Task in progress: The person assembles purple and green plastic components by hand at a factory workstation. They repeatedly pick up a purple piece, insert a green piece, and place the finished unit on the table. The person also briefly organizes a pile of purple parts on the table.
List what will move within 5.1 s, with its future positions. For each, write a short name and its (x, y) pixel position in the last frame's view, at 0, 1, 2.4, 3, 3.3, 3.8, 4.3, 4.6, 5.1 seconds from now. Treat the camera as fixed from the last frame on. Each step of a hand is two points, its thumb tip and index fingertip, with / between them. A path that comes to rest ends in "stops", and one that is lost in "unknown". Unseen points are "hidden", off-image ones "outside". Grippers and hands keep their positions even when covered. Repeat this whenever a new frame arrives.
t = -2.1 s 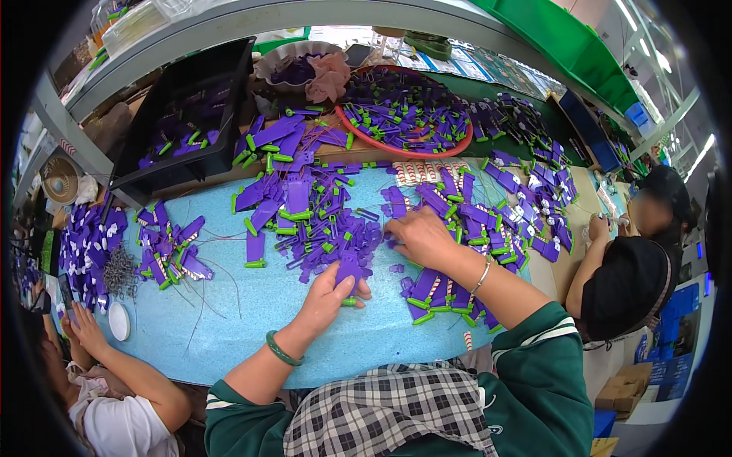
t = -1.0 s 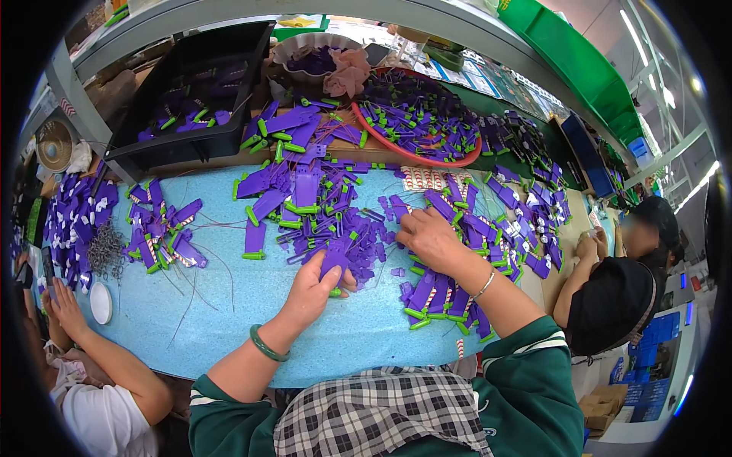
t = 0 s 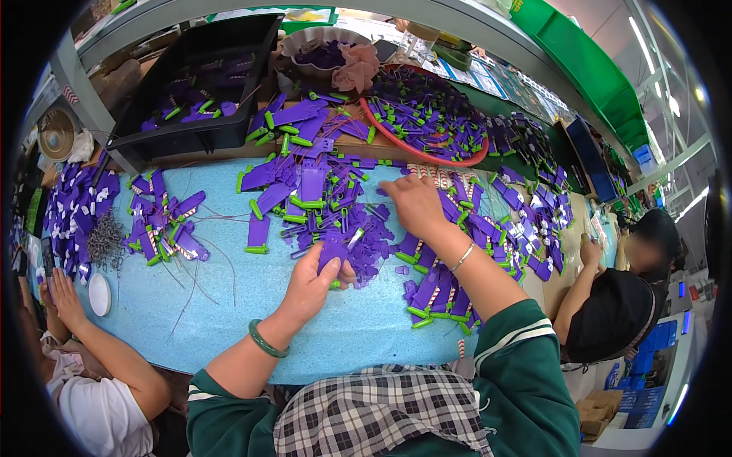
purple plastic piece with green end: (332, 260) (312, 246) (312, 245) (310, 247) (309, 245) (306, 244) (319, 289) (314, 313) (317, 318)
white sheet of red-patterned stickers: (439, 177) (439, 177) (439, 177) (439, 177) (438, 181) (442, 182) (394, 314) (385, 329) (389, 317)
left hand: (339, 261)/(345, 259) (318, 244)/(324, 244) (316, 246)/(322, 245) (316, 247)/(321, 247) (316, 246)/(321, 245) (313, 243)/(318, 241) (328, 284)/(336, 284) (333, 322)/(330, 318) (340, 325)/(335, 320)
right hand: (396, 201)/(382, 181) (395, 248)/(398, 232) (462, 207)/(460, 202) (448, 212)/(434, 208) (452, 187)/(447, 184) (458, 188)/(454, 183) (398, 325)/(388, 310) (378, 351)/(370, 329) (352, 331)/(353, 317)

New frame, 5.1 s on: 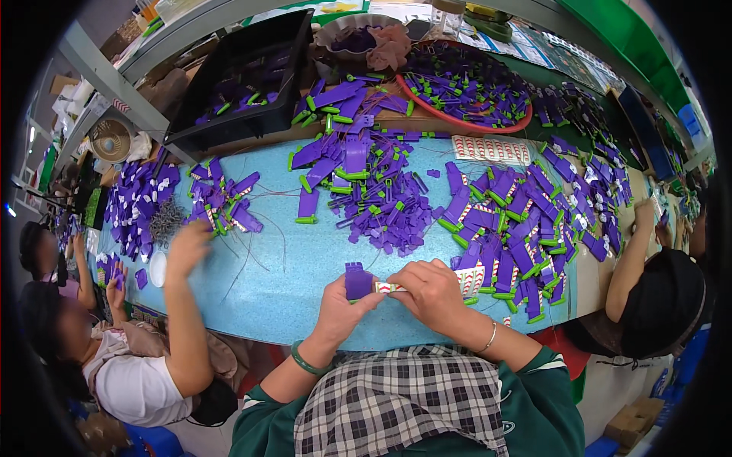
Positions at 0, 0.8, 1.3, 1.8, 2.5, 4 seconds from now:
purple plastic piece with green end: (359, 284) (355, 292) (350, 288) (356, 293) (366, 280) (391, 284)
white sheet of red-patterned stickers: (428, 284) (425, 295) (413, 299) (427, 297) (442, 310) (442, 310)
red and white teeth sticker: hidden hidden hidden hidden (390, 278) (409, 284)
left hand: (381, 292)/(377, 287) (377, 294)/(373, 294) (366, 292)/(366, 291) (372, 297)/(379, 298) (388, 291)/(389, 288) (403, 296)/(407, 284)
right hand: (392, 299)/(393, 284) (407, 297)/(418, 292) (442, 294)/(446, 282) (383, 306)/(383, 299) (402, 279)/(405, 266) (402, 289)/(413, 281)

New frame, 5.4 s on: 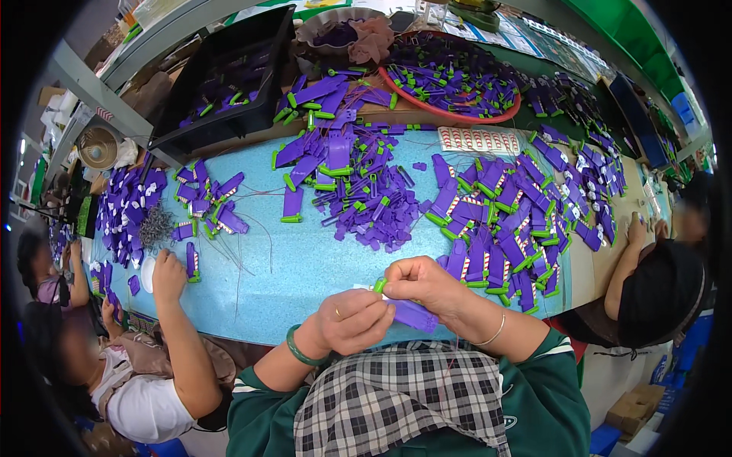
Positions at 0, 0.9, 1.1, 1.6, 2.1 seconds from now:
purple plastic piece with green end: (408, 311) (413, 294) (417, 296) (423, 314) (438, 271)
red and white teeth sticker: hidden (423, 286) (425, 287) (433, 308) hidden
left hand: (381, 308)/(390, 310) (393, 285)/(397, 287) (396, 287)/(403, 287) (401, 311)/(407, 311) (415, 267)/(413, 251)
right hand: (382, 287)/(392, 293) (423, 289)/(418, 267) (430, 273)/(418, 261) (413, 293)/(420, 297) (437, 270)/(436, 258)

